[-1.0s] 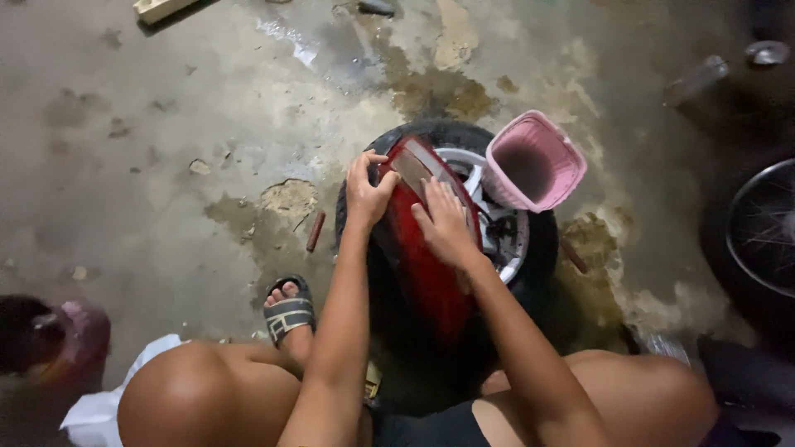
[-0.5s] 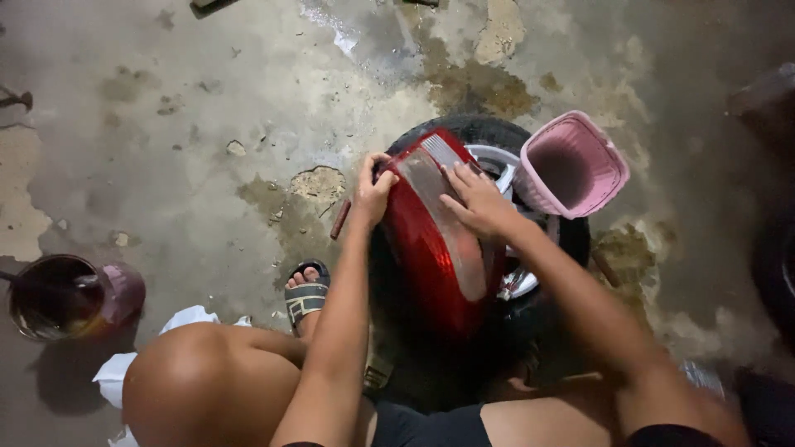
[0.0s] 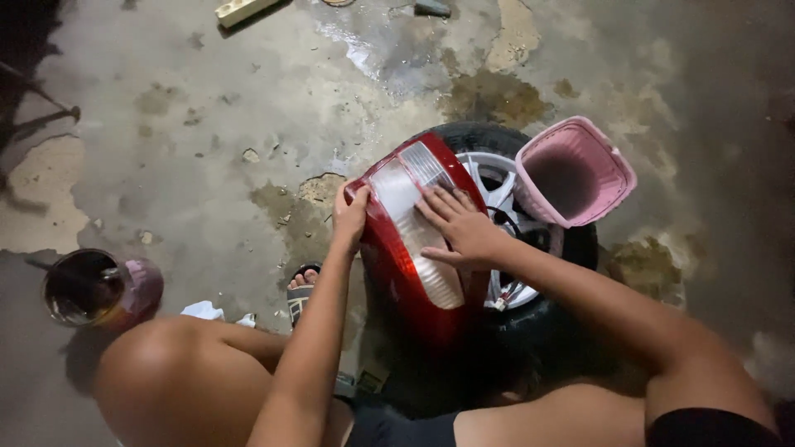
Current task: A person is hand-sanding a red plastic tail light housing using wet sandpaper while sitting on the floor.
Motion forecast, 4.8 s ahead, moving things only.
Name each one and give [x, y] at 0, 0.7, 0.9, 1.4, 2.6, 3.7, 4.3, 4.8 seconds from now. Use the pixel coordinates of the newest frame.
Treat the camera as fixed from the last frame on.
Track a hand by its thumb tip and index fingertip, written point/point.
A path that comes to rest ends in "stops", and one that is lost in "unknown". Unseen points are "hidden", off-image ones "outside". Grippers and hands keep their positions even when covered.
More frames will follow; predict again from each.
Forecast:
red tail light housing: [420, 236] [427, 239] [439, 245] [439, 247] [432, 247] [436, 236] stops
small dark piece of sandpaper: [441, 190] [444, 198] [446, 205] [441, 207] [461, 187] [419, 278] [459, 199] [434, 217]
left hand: [370, 186]/[358, 178] [393, 187]/[377, 174] [411, 189]/[396, 169] [405, 185]/[381, 173] [387, 230]/[374, 207] [387, 223]/[377, 203] stops
right hand: [422, 256]/[417, 202] [427, 269]/[417, 214] [430, 279]/[421, 222] [422, 278]/[412, 224] [432, 253]/[429, 204] [428, 352]/[403, 300] [433, 279]/[426, 225] [421, 291]/[406, 234]

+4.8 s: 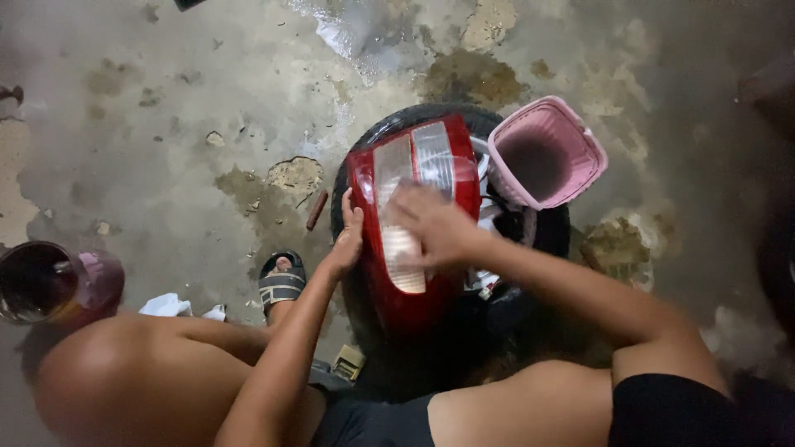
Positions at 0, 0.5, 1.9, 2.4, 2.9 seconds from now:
small dark piece of sandpaper: [410, 192] [392, 227] [432, 159] [408, 160] [397, 150]
right hand: [399, 269]/[382, 211] [393, 301]/[363, 241] [409, 234]/[400, 187] [392, 219]/[392, 173] [382, 202]/[381, 164]

